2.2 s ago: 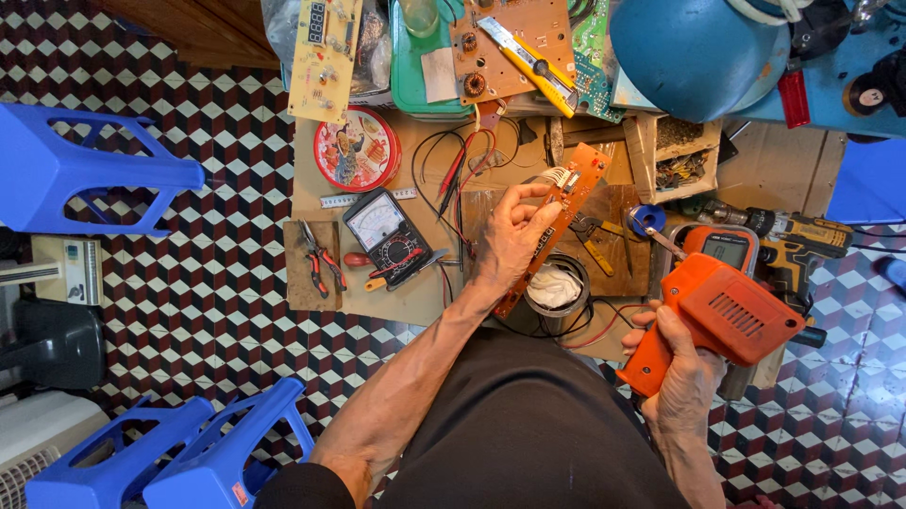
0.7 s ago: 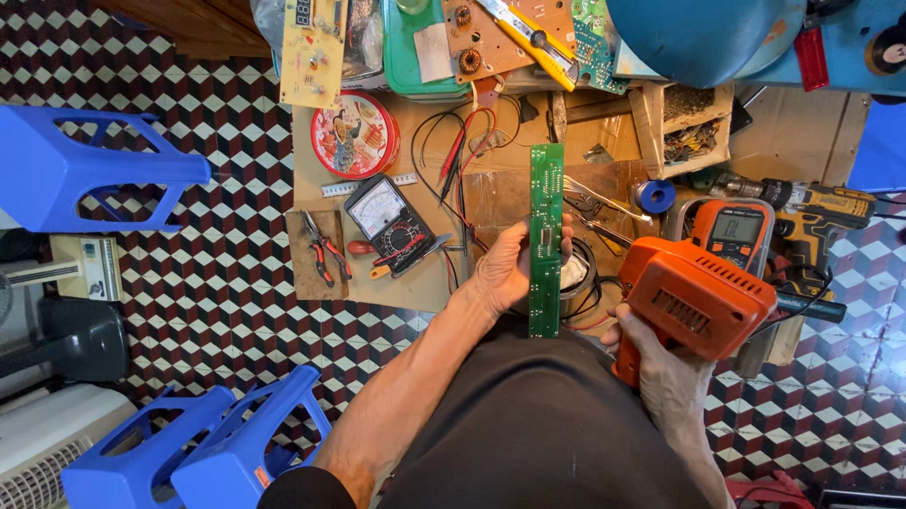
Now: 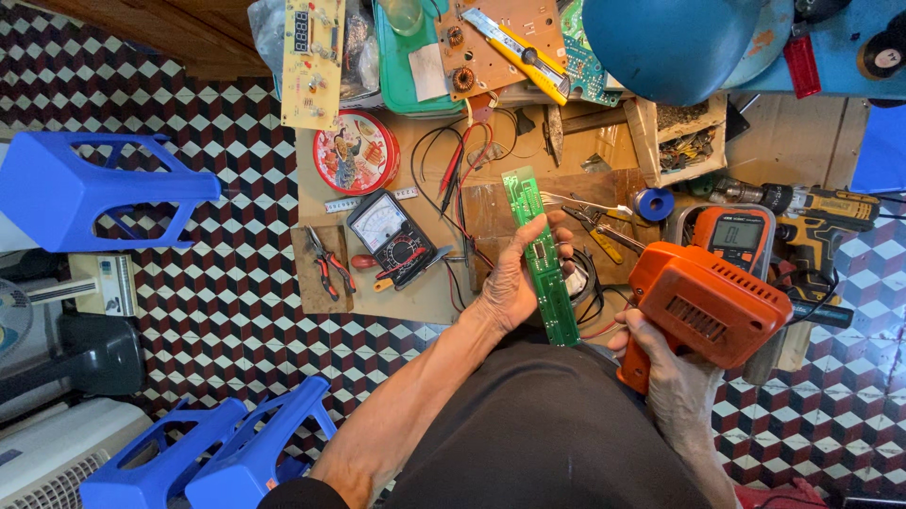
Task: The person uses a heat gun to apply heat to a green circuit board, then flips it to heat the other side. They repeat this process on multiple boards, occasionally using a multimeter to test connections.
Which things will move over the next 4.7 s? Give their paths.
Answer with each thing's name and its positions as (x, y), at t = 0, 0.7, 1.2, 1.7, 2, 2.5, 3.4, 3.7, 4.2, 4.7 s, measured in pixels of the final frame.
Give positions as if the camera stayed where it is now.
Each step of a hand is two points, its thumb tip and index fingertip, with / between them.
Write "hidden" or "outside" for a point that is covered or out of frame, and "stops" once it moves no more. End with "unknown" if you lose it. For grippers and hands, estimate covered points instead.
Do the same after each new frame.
orange soldering gun: (698, 307) (679, 289) (674, 288) (673, 289) (670, 296) stops
right hand: (637, 321)/(647, 296) (621, 311)/(632, 284) (618, 310)/(626, 291) (620, 313)/(631, 290) (613, 320)/(670, 275) (616, 322)/(686, 276) (616, 321)/(682, 271) (615, 320)/(671, 270) (614, 320)/(676, 270) (612, 318)/(666, 268)

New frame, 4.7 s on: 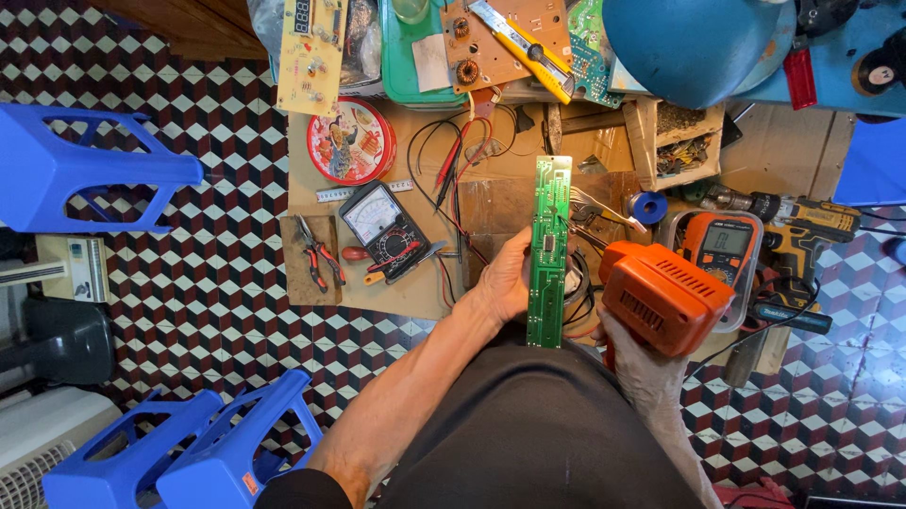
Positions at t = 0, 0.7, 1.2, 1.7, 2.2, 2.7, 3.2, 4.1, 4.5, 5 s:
long narrow green and brown circuit board: (549, 250) (546, 250) (546, 250) (547, 250) (548, 250) (548, 249) (523, 220) (538, 223) stops
orange soldering gun: (661, 298) (666, 300) (664, 297) (663, 297) (663, 296) (663, 298) (683, 312) (693, 363) (727, 374) (864, 348)
left hand: (542, 218)/(563, 223) (549, 223)/(562, 229) (547, 223)/(558, 231) (548, 223)/(558, 231) (545, 225)/(558, 231) (550, 225)/(564, 233) (512, 198)/(529, 206) (540, 201)/(550, 199) (609, 187)/(612, 188) (856, 55)/(844, 48)
right hand: (606, 320)/(661, 272) (610, 321)/(664, 273) (606, 317)/(676, 273) (608, 320)/(675, 273) (609, 318)/(675, 273) (606, 318)/(675, 274) (621, 322)/(685, 283) (634, 353)/(674, 328) (666, 361)/(713, 343) (799, 337)/(808, 328)

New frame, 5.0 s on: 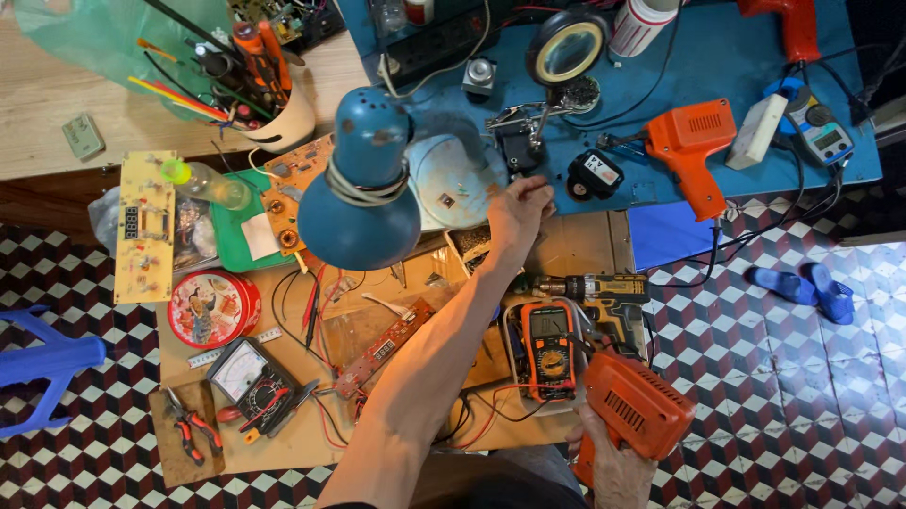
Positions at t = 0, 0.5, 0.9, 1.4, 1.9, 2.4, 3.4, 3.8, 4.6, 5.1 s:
long narrow green and brown circuit board: (384, 348) (384, 348) (384, 348) (397, 337) (396, 327) (394, 322) (396, 354) (399, 334) (380, 347) (368, 352)
orange soldering gun: (633, 406) (650, 365) (584, 327) (547, 243) (553, 262) (551, 346) (543, 321) (535, 304) (529, 313) (522, 315)
left hand: (550, 184)/(548, 178) (445, 285)/(458, 291) (382, 375)/(364, 347) (373, 353)/(373, 347) (361, 350)/(369, 335) (362, 362)/(362, 327) (317, 369)/(323, 330) (325, 340)/(333, 309) (445, 362)/(435, 325) (442, 360)/(439, 337)
right hand: (585, 408)/(595, 396) (602, 370)/(607, 359) (548, 343)/(553, 334) (515, 257)/(521, 263) (518, 275)/(524, 265) (509, 353)/(518, 342) (491, 332)/(507, 312) (482, 319)/(505, 295) (478, 335)/(495, 309) (471, 336)/(484, 315)

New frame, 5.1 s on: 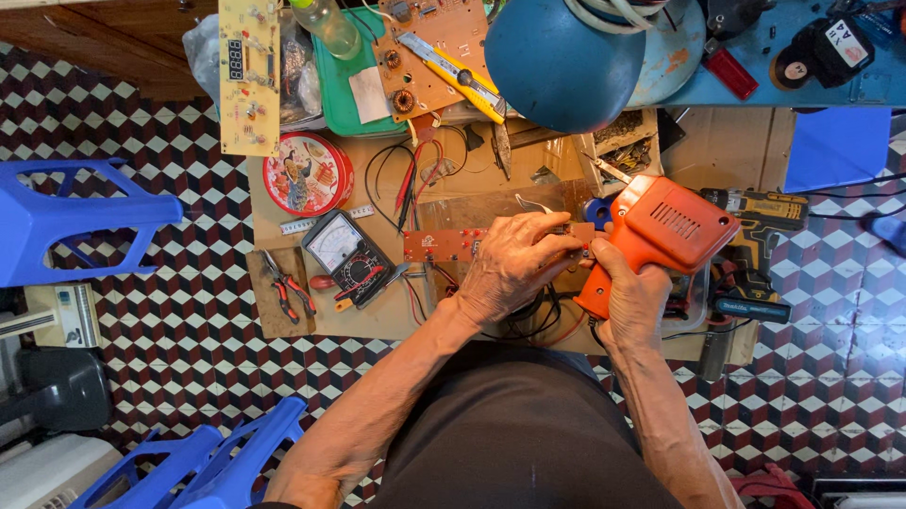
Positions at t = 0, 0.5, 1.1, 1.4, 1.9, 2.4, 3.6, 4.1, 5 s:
long narrow green and brown circuit board: (486, 243) (473, 265) (509, 270) (504, 269) (509, 263) (509, 257) (501, 263) (505, 267) (518, 267)
orange soldering gun: (665, 226) (670, 229) (659, 269) (683, 271) (631, 262) (670, 264) (686, 268) (696, 251) (649, 247)
left hand: (568, 263)/(574, 238) (561, 254)/(569, 219) (509, 197)/(528, 184) (499, 194)/(521, 187) (496, 188)/(521, 188) (507, 198)/(519, 181) (501, 195)/(522, 182) (494, 191)/(525, 187) (514, 193)/(544, 186)
right hand: (599, 242)/(612, 221) (603, 240)/(614, 221) (599, 287)/(612, 269) (613, 284)/(615, 274) (570, 286)/(588, 255) (605, 279)/(615, 259) (628, 285)/(629, 267) (635, 267)/(637, 249) (599, 270)/(605, 254)

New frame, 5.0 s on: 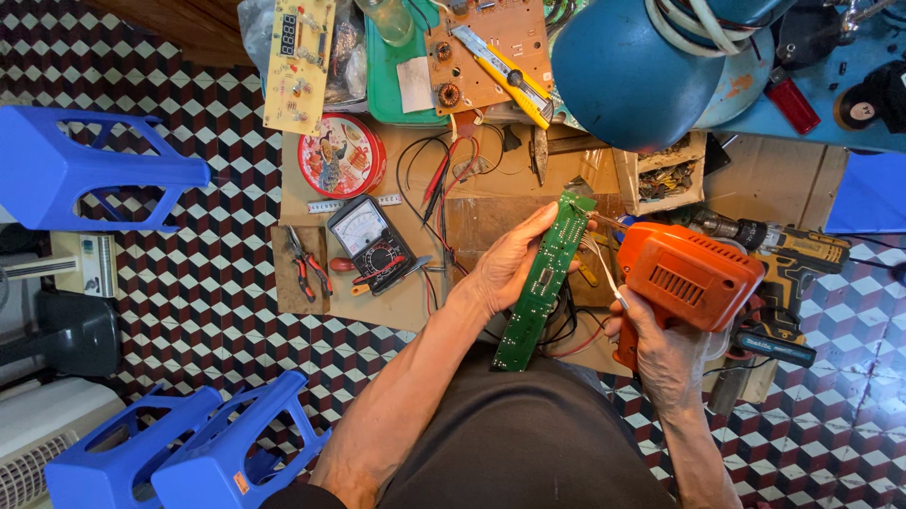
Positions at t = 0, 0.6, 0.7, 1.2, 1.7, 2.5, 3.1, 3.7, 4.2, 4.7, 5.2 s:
long narrow green and brown circuit board: (544, 281) (543, 281) (544, 281) (543, 281) (543, 281) (547, 280) (545, 282) (545, 281) (546, 280) (542, 281) (472, 257)
orange soldering gun: (682, 279) (678, 280) (679, 281) (676, 280) (677, 281) (680, 282) (681, 286) (683, 284) (683, 282) (676, 282) (760, 334)
left hand: (549, 207)/(580, 202) (546, 206)/(577, 203) (548, 206)/(577, 201) (549, 208)/(571, 198) (550, 209)/(569, 200) (552, 208)/(576, 209) (550, 209)/(577, 213) (549, 210)/(578, 213) (550, 211)/(571, 206) (550, 210)/(561, 208) (501, 199)/(502, 203)
right hand: (627, 295)/(635, 280) (624, 299)/(629, 283) (622, 299)/(629, 283) (622, 297)/(630, 281) (621, 297)/(628, 281) (623, 298)/(631, 281) (625, 300)/(630, 286) (626, 299)/(631, 284) (625, 297)/(634, 280) (620, 295)/(622, 284) (728, 314)/(705, 305)

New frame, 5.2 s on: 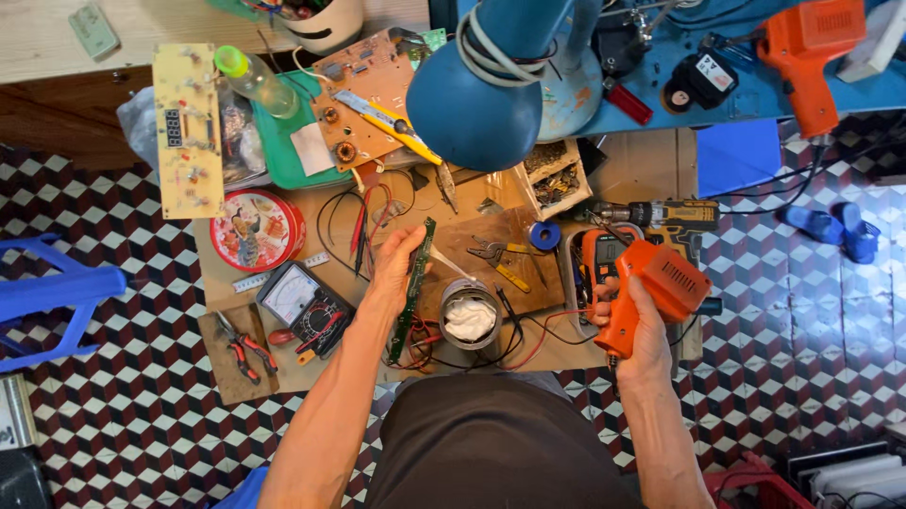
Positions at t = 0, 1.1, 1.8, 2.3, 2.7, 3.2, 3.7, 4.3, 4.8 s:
long narrow green and brown circuit board: (412, 290) (427, 280) (427, 270) (431, 271) (427, 273) (427, 265) (422, 252) stops
orange soldering gun: (654, 287) (703, 197) (894, 10) (835, 55) (835, 55) (835, 55) hidden hidden hidden
left hand: (421, 229)/(423, 232) (410, 263)/(418, 262) (450, 264)/(454, 260) (440, 261)/(452, 257) (420, 267)/(427, 262) (385, 338)/(395, 330) (449, 383)/(457, 374) (460, 361)/(469, 356) (355, 339)/(362, 333)
right hand: (633, 280)/(615, 278) (674, 187)/(666, 186) (830, 26)/(796, 40) (876, 152)/(862, 145) (645, 309)/(637, 307) (541, 309)/(535, 296) (507, 299)/(524, 278) (519, 296)/(524, 272) (444, 325)/(437, 305)

